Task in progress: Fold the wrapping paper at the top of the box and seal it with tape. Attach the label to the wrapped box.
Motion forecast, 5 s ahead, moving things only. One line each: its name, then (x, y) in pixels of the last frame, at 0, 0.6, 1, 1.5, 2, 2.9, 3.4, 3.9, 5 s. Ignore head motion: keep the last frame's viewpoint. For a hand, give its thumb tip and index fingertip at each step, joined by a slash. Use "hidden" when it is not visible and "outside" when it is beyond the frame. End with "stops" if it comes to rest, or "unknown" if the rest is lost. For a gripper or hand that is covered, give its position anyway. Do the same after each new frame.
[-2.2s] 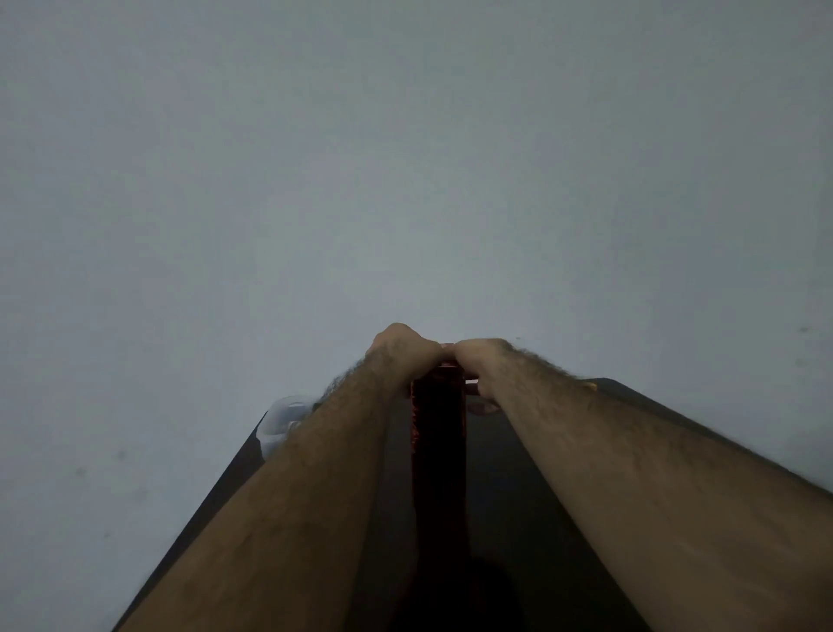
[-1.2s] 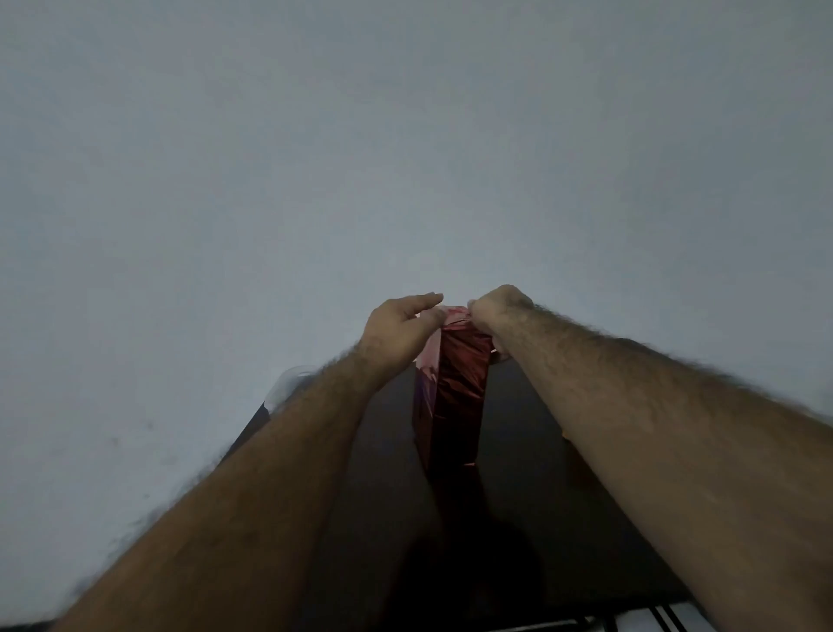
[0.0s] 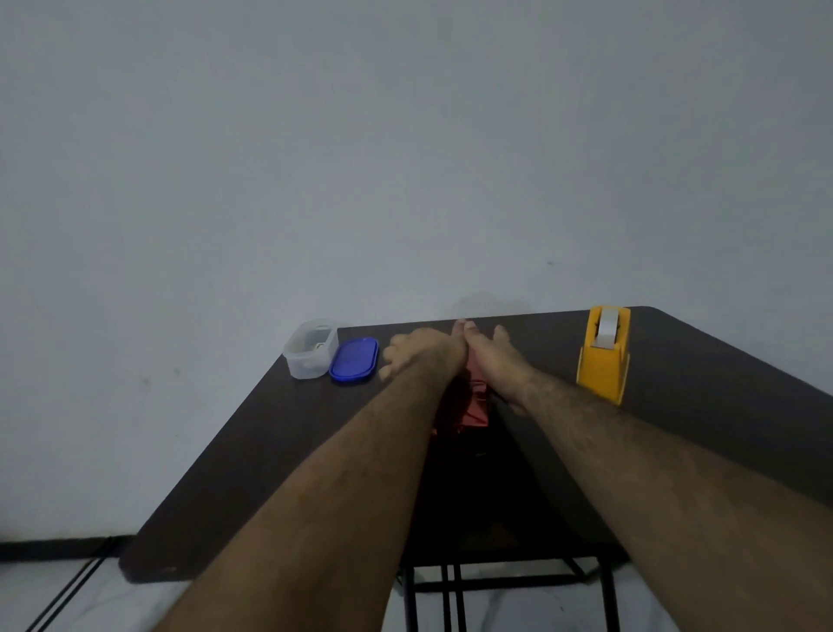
red foil-wrapped box: (466, 397) (458, 394) (465, 388) (464, 391) (484, 391) stops
left hand: (465, 326)/(420, 349) (435, 361)/(431, 361) (424, 338)/(406, 329) (433, 344)/(412, 326) (374, 316)/(380, 310) (306, 358)/(302, 349) (294, 358)/(297, 346) (297, 360)/(298, 348) (301, 363)/(295, 348)
right hand: (466, 322)/(492, 331) (468, 360)/(463, 367) (472, 324)/(477, 326) (472, 337)/(472, 347) (462, 326)/(464, 332) (316, 327)/(311, 326) (313, 356)/(315, 348) (306, 350)/(303, 336) (318, 312)/(312, 298)

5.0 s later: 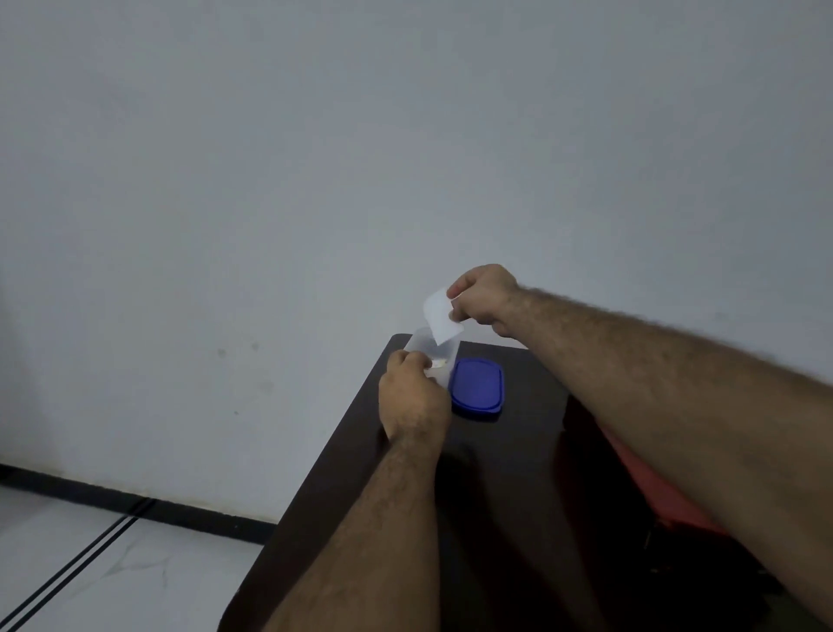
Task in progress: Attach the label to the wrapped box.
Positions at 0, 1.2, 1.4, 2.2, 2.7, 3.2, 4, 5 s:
red foil-wrapped box: (670, 502) (670, 502) (670, 502) (670, 502) (670, 502) (670, 502) (670, 502) (653, 451)
gold-bordered gift label: (441, 317) (622, 330) (630, 330) (636, 328) (619, 347) (597, 366) (489, 325) (670, 366)
white label backing paper: hidden hidden hidden hidden hidden (607, 401) (521, 494) (584, 488)
clear plastic container: (433, 356) (458, 364) stops
left hand: (425, 378)/(418, 356) (573, 361)/(584, 361) (584, 372)/(600, 352) (597, 361)/(606, 363) (601, 369)/(597, 373) (577, 370)/(578, 376) (459, 343)/(469, 346) (632, 361)/(643, 370)
right hand: (455, 320)/(451, 302) (612, 349)/(632, 313) (630, 356)/(639, 352) (627, 373)/(644, 345) (615, 375)/(634, 344) (621, 381)/(634, 359) (523, 460)/(515, 460) (637, 485)/(679, 412)

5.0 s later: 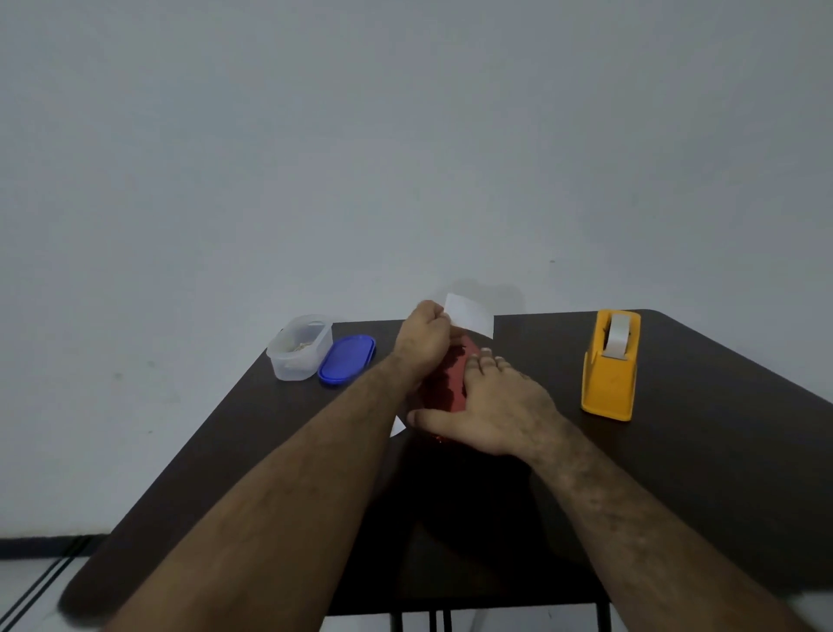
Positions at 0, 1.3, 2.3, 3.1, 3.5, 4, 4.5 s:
red foil-wrapped box: (449, 384) (463, 394) stops
gold-bordered gift label: (469, 315) (438, 266) (446, 328) (450, 355) stops
left hand: (440, 316)/(451, 322) (420, 298)/(424, 295) (413, 328)/(410, 344) (423, 347)/(416, 359) (425, 354)/(416, 356) (426, 353)/(426, 348) (430, 355)/(429, 348)
right hand: (407, 412)/(471, 350) (465, 278)/(462, 295) (474, 323)/(479, 331) (478, 350)/(486, 362) (470, 351)/(484, 352) (463, 352)/(460, 351) (467, 354)/(462, 350)

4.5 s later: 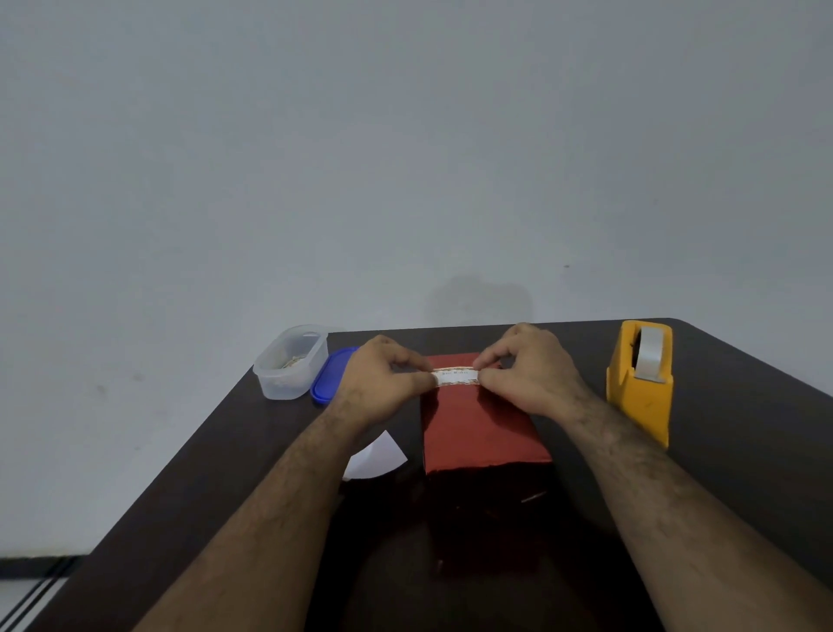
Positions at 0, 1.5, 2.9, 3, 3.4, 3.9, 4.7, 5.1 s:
blue plastic lid: (331, 375) (331, 375) (273, 341) (272, 347) (274, 354) (279, 355) (294, 356) (288, 359)
clear plastic container: (290, 364) (278, 365) (267, 381) (270, 385) (274, 386) (283, 386) (306, 387) (302, 389)
left hand: (436, 374)/(434, 367) (264, 385)/(259, 371) (290, 387)/(266, 367) (288, 386)/(263, 368) (289, 392)/(255, 366) (299, 379)/(262, 355) (249, 365)/(262, 359) (293, 360)/(264, 360)
right hand: (478, 373)/(471, 369) (327, 422)/(330, 420) (247, 368)/(248, 370) (269, 367)/(254, 367) (299, 363)/(296, 365) (310, 326)/(310, 335) (295, 333)/(325, 348) (295, 330)/(326, 339)

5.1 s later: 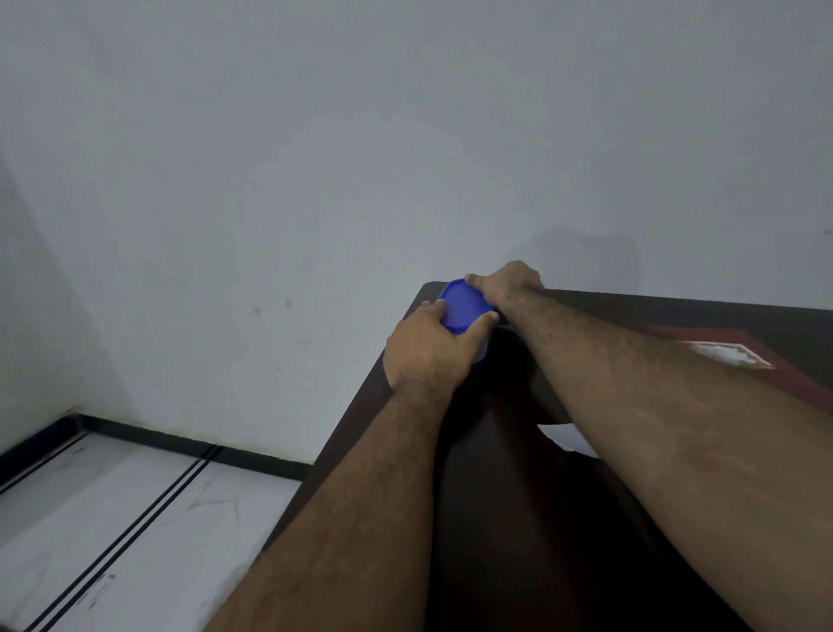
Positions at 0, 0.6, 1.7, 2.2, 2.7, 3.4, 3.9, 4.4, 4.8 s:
red foil-wrapped box: (755, 367) (755, 367) (755, 367) (755, 367) (755, 367) (754, 370) (770, 350) (765, 362) (765, 362)
blue plastic lid: (465, 306) (466, 305) (463, 300) (456, 285) stops
clear plastic container: (471, 341) (472, 338) (466, 339) (457, 318) stops
left hand: (491, 308)/(444, 303) (496, 313)/(441, 291) (460, 319)/(435, 313) (437, 314)/(430, 290) (631, 344)/(603, 324) (733, 360)/(680, 330) (732, 317)/(675, 293) outside outside
right hand: (464, 276)/(494, 290) (502, 300)/(498, 308) (480, 311)/(486, 313) (476, 291)/(480, 298) (712, 327)/(709, 323) (760, 342)/(746, 337) (828, 305)/(811, 303) outside outside

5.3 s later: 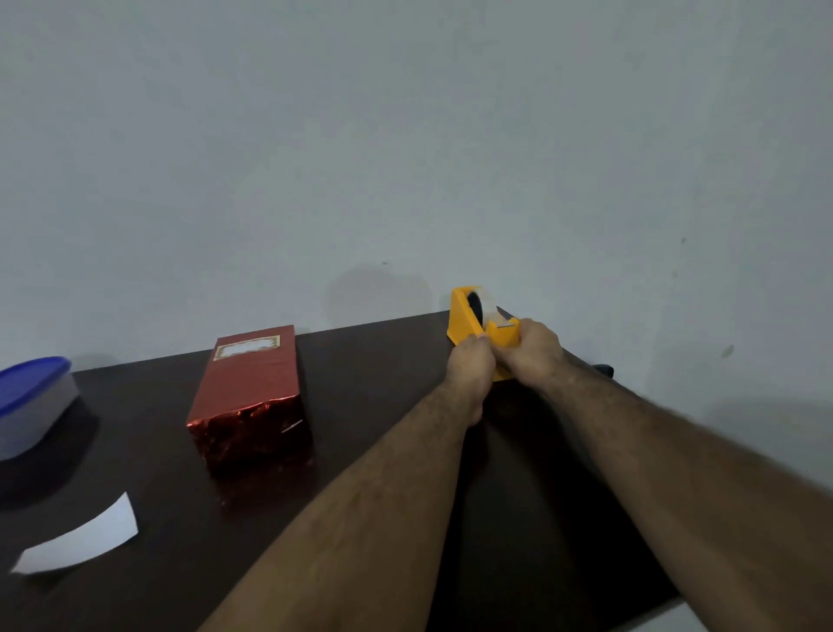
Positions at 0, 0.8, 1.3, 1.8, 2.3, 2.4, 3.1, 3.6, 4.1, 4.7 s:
white label backing paper: (81, 541) (81, 541) (142, 512) (154, 475) (243, 381) (260, 380) (328, 257) (427, 212) hidden hidden
left hand: (484, 342)/(502, 350) (109, 480)/(104, 478) (87, 550)/(100, 543) (104, 454)/(120, 473) (217, 419)/(216, 362) (238, 404)/(242, 363) (315, 255)/(319, 263) (416, 213)/(421, 195) (702, 292)/(692, 295) (682, 351)/(681, 352)
right hand: (478, 345)/(499, 342) (189, 486)/(170, 486) (145, 539)/(158, 494) (121, 475)/(115, 470) (226, 394)/(225, 377) (242, 387)/(247, 368) (326, 255)/(323, 247) (428, 187)/(425, 185) (770, 312)/(738, 298) (731, 362)/(711, 364)

